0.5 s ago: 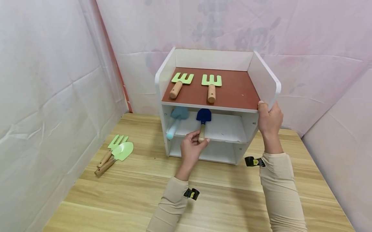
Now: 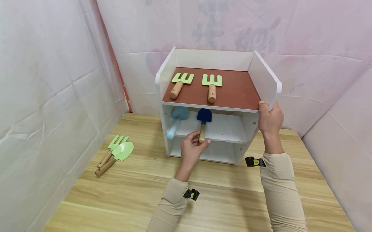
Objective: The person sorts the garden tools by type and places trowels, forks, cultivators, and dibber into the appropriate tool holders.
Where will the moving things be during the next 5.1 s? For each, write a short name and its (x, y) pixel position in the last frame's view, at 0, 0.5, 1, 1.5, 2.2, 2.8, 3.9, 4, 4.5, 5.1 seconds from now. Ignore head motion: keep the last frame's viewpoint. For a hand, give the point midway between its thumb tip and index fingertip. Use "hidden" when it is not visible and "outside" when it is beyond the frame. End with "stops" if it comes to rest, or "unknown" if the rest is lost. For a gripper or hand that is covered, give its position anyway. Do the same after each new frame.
left hand: (208, 137) (199, 148) (194, 160) (187, 173) (168, 171) (150, 167) (121, 167) (119, 166) (112, 168) (108, 170)

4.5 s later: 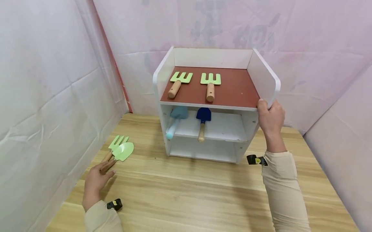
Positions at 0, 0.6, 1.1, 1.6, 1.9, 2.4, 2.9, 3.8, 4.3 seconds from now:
green trowel with wooden handle: (116, 159) (116, 159) (117, 159) (118, 158) (120, 157) (120, 156) (118, 153) (121, 155) (124, 157)

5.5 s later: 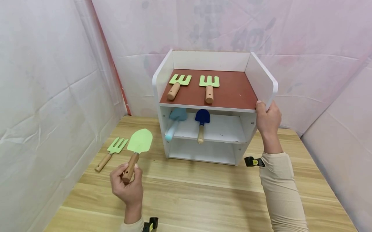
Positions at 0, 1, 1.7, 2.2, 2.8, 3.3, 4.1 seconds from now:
green trowel with wooden handle: (137, 153) (156, 150) (174, 147) (195, 144) (211, 142) (222, 137) (228, 132)
left hand: (132, 167) (153, 165) (171, 162) (192, 157) (211, 155) (225, 149) (233, 140)

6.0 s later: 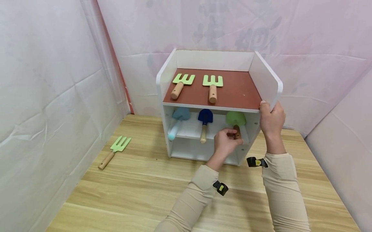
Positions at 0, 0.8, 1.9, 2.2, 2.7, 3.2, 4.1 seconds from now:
left hand: (246, 138) (244, 142) (218, 167) (209, 167) (191, 164) (174, 163) (143, 163)

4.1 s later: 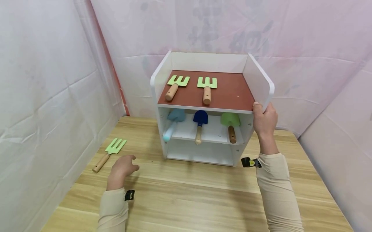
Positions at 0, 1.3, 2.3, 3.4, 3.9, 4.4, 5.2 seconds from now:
green garden fork with wooden handle: (109, 154) (109, 154) hidden (110, 151) (104, 146) (105, 147) (106, 142)
left hand: (138, 165) (110, 161) unknown

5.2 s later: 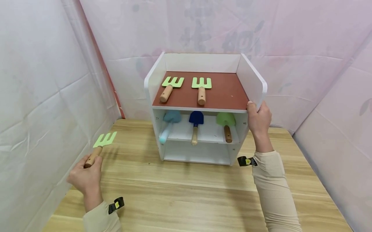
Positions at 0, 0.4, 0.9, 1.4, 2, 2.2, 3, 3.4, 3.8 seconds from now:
green garden fork with wooden handle: (101, 146) (102, 146) (105, 144) (119, 141) (130, 138) (132, 137) (151, 133) (160, 128) (170, 125)
left hand: (91, 157) (92, 157) (93, 158) (107, 156) (116, 155) (117, 154) (139, 150) (151, 145) (163, 141)

